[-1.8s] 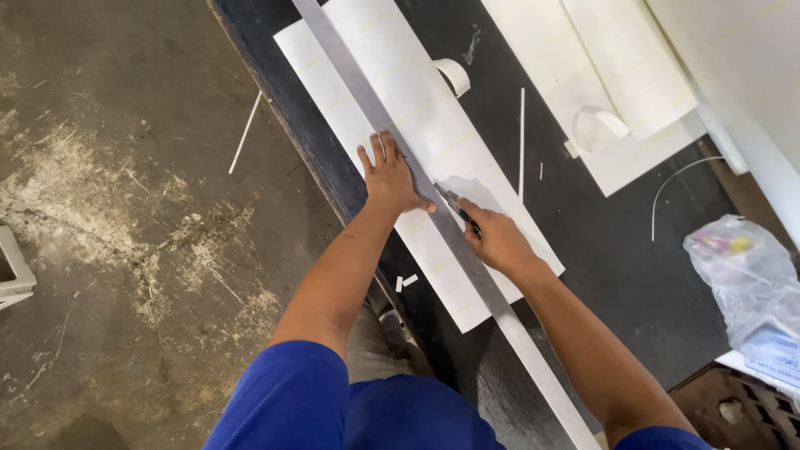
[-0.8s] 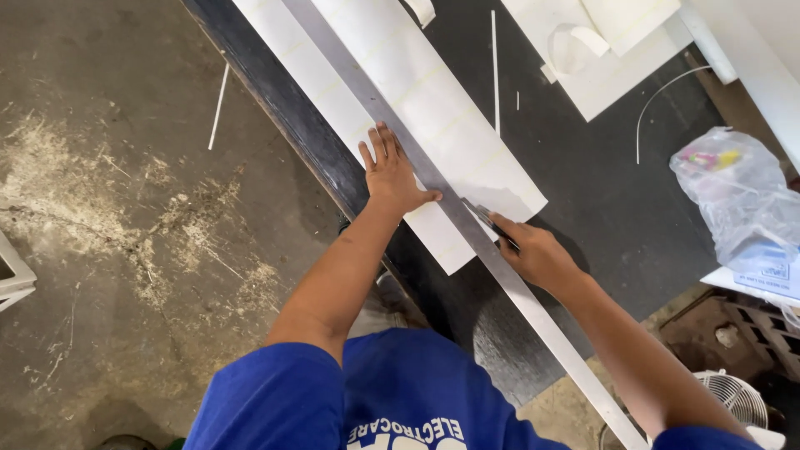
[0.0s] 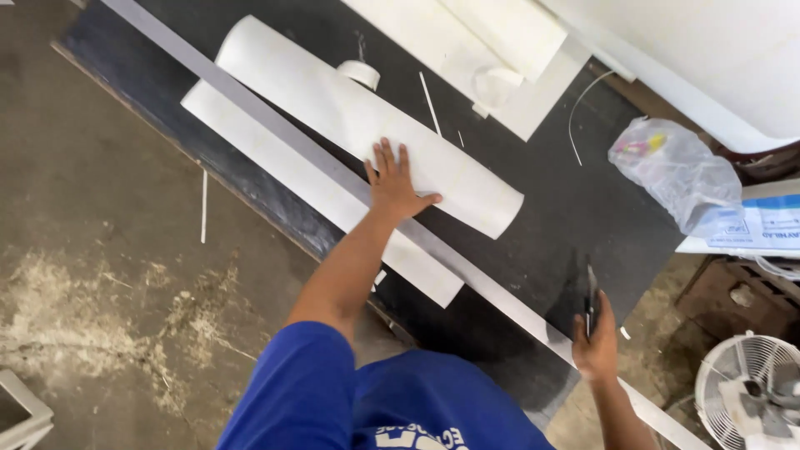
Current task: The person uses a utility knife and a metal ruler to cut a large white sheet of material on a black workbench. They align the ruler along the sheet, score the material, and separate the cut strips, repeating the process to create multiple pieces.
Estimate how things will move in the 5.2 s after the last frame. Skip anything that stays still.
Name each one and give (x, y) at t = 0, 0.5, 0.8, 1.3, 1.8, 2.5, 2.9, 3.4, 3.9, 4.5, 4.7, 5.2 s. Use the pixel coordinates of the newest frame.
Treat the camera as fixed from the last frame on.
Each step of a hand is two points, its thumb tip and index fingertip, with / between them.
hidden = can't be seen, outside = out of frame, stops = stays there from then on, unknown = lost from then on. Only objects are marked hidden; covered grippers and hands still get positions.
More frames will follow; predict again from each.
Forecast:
utility knife: (590, 300) (579, 288) stops
long metal ruler: (406, 228) (406, 228) (406, 228) (406, 226) (384, 220) (384, 220) (384, 220) (390, 220) (391, 237) (419, 230) (419, 218) (443, 204)
wide white sheet: (369, 125) (431, 117) stops
narrow white strip: (319, 190) (319, 190) (319, 190) (319, 190) (319, 190) (319, 190) (319, 190) (319, 190) (319, 190) (337, 202) (340, 199) (338, 193)
small curled white scrap: (359, 72) (359, 72) (359, 72) (414, 42) (383, 61) (375, 36) (365, 35) (350, 32) stops
left hand: (440, 197)/(402, 143) (467, 175)/(448, 132) (363, 204)/(350, 179) (408, 81)/(415, 51) (356, 72)/(381, 70) (367, 84)/(377, 60) (351, 81)/(364, 61) (325, 62)/(332, 31) (281, 171)/(280, 135) (284, 149)/(232, 149) (322, 157)/(252, 143) (327, 165)/(287, 132)
right hand: (578, 315)/(600, 291) (557, 319)/(594, 295) (528, 307)/(552, 285) (457, 290)/(476, 269) (448, 286)/(469, 276) (442, 308)/(465, 300) (435, 305)/(458, 298) (445, 279)/(469, 265) (457, 299)/(474, 284) (478, 281)/(498, 289) (488, 282)/(513, 286) (504, 282)/(527, 293)

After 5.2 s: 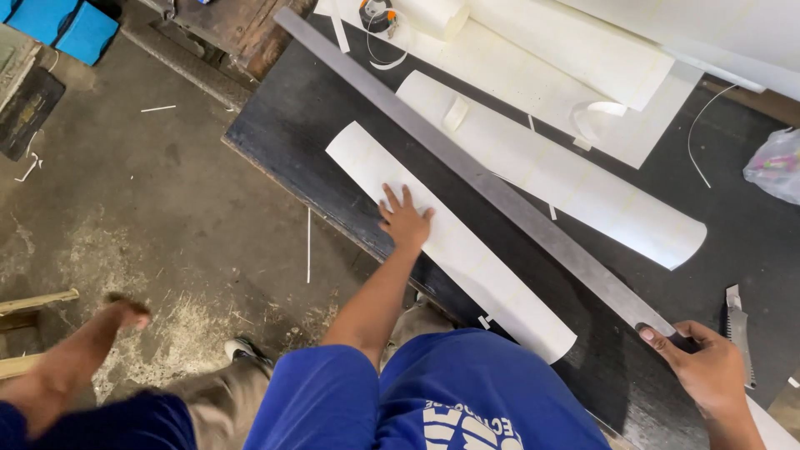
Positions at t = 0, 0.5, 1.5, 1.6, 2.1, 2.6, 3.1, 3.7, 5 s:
long metal ruler: (556, 244) (554, 240) (534, 205) (542, 202) (511, 257) (500, 279) (564, 316) (601, 310) (495, 258)
narrow white strip: (448, 240) (449, 244) (413, 203) (438, 220) (414, 200) (436, 225) (414, 213) (461, 240) (438, 218)
left hand: (438, 216)/(400, 190) (479, 294)/(459, 236) (424, 278)/(462, 271) (427, 302)/(467, 319) (373, 249)/(368, 204) (411, 225)/(414, 223) (458, 214)/(466, 221) (462, 230)/(460, 208) (350, 175)/(342, 159)
right hand: (645, 326)/(671, 336) (644, 340)/(667, 357) (611, 359)/(631, 370) (603, 349)/(620, 366) (539, 374)/(548, 402) (521, 360)/(527, 396) (622, 423)/(622, 449) (669, 405)/(684, 449) (570, 311)/(620, 295)

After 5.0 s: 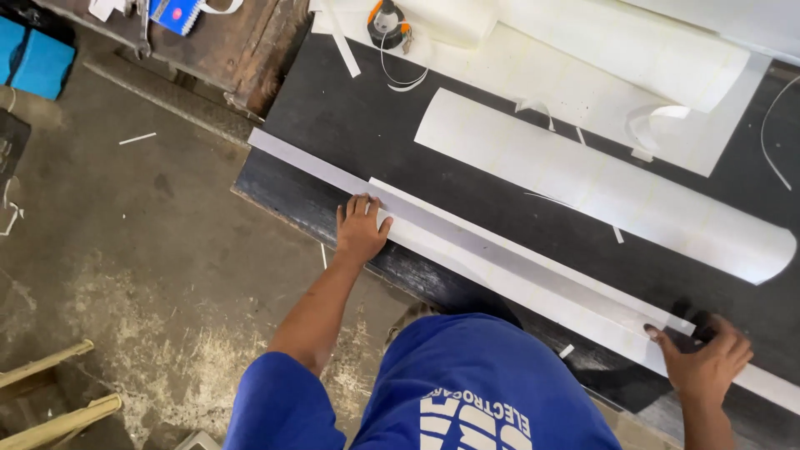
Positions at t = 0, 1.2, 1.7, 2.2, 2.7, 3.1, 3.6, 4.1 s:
left hand: (388, 217)/(375, 199) (382, 196)/(362, 181) (386, 197)/(365, 181) (384, 196)/(368, 184) (383, 195)/(372, 183) (379, 214)/(355, 188) (380, 213)/(356, 181) (381, 215)/(357, 181)
right hand: (651, 339)/(709, 320) (664, 326)/(686, 324) (668, 331)/(706, 329) (663, 329)/(697, 326) (660, 335)/(690, 327) (649, 343)/(683, 337) stops

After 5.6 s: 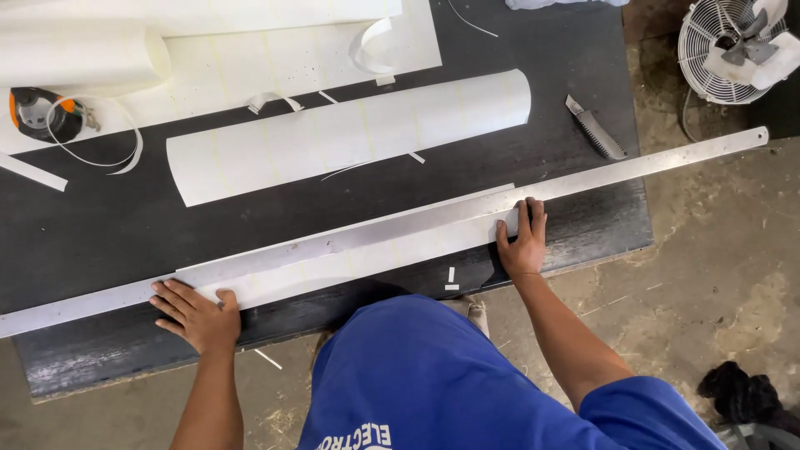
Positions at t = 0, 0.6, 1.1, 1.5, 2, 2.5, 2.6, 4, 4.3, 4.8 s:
left hand: (221, 295)/(167, 281) (222, 296)/(167, 282) (220, 295)/(165, 282) (221, 296)/(165, 281) (223, 294)/(167, 280) (220, 288)/(171, 278) (220, 288)/(172, 279) (236, 268)/(210, 278) (235, 268)/(218, 279) (309, 253)/(233, 276)
right hand: (501, 219)/(522, 200) (499, 223)/(522, 193) (506, 223)/(519, 200) (507, 226)/(518, 200) (509, 227)/(521, 202) (511, 224)/(518, 200) (512, 224)/(517, 200) (518, 236)/(523, 201) (529, 236)/(526, 202) (604, 148)/(611, 128)

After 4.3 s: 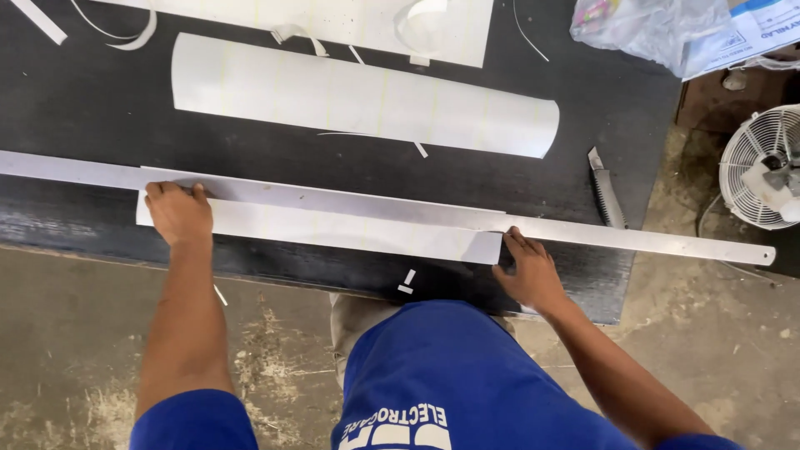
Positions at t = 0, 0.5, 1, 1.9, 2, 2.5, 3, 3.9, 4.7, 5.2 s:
utility knife: (606, 190) (609, 187) (242, 161) (156, 159) (155, 160) (153, 165) (193, 170) (293, 183) (391, 196) (458, 206)
long metal ruler: (394, 209) (399, 210) (338, 203) (325, 200) (328, 201) (326, 200) (342, 201) (375, 206) (400, 209) (400, 212)
left hand: (201, 189)/(179, 192) (274, 201)/(191, 194) (274, 204)/(181, 185) (269, 203)/(186, 185) (269, 203)/(186, 185) (269, 202)/(182, 183) (271, 201)/(184, 185) (324, 214)/(242, 196) (383, 220)/(305, 202) (386, 215)/(309, 201)
right hand: (496, 269)/(507, 235) (605, 214)/(619, 198) (269, 163)/(246, 151) (175, 154)/(154, 152) (172, 156)/(152, 154) (168, 165)/(151, 160) (209, 172)/(192, 167) (309, 187)/(291, 182) (412, 204)/(393, 198) (486, 218)/(462, 210)

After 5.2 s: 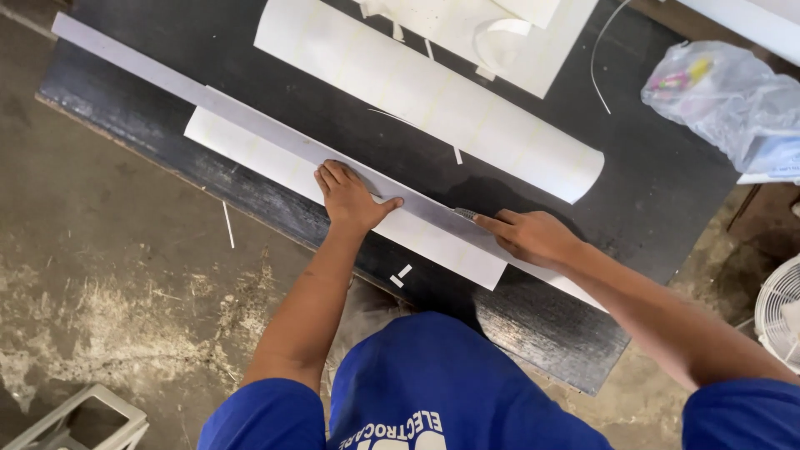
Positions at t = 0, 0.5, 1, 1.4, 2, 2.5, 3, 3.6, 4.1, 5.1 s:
utility knife: (475, 217) (533, 249) (555, 259) (582, 233) (574, 236) stops
long metal ruler: (419, 206) (418, 206) (417, 207) (430, 211) (392, 195) (379, 189) (426, 166) (428, 158) stops
wide white sheet: (428, 94) (428, 94) (428, 94) (428, 94) (428, 94) (428, 94) (428, 94) (428, 94) (428, 94) (444, 117)
narrow white strip: (346, 194) (346, 194) (346, 194) (346, 194) (346, 194) (346, 194) (346, 194) (351, 141) outside outside
small curled white scrap: (381, 15) (381, 15) (381, 15) (381, 15) (381, 15) (381, 15) (381, 15) (381, 15) (381, 15) outside
left hand: (405, 202)/(339, 166) (407, 202)/(340, 167) (403, 202)/(337, 166) (346, 187)/(322, 164) (229, 112)/(209, 82) (254, 137)/(256, 112) (286, 129)/(296, 90) (263, 123)/(267, 79) outside (288, 68)/(303, 2)
right hand: (497, 238)/(477, 222) (554, 266)/(531, 251) (579, 280)/(556, 264) (580, 260)/(592, 228) (468, 246)/(484, 230) (456, 245)/(470, 237) (512, 219)/(529, 206) (510, 248)/(526, 243) (388, 62)/(409, 42) (370, 16)/(377, 18)

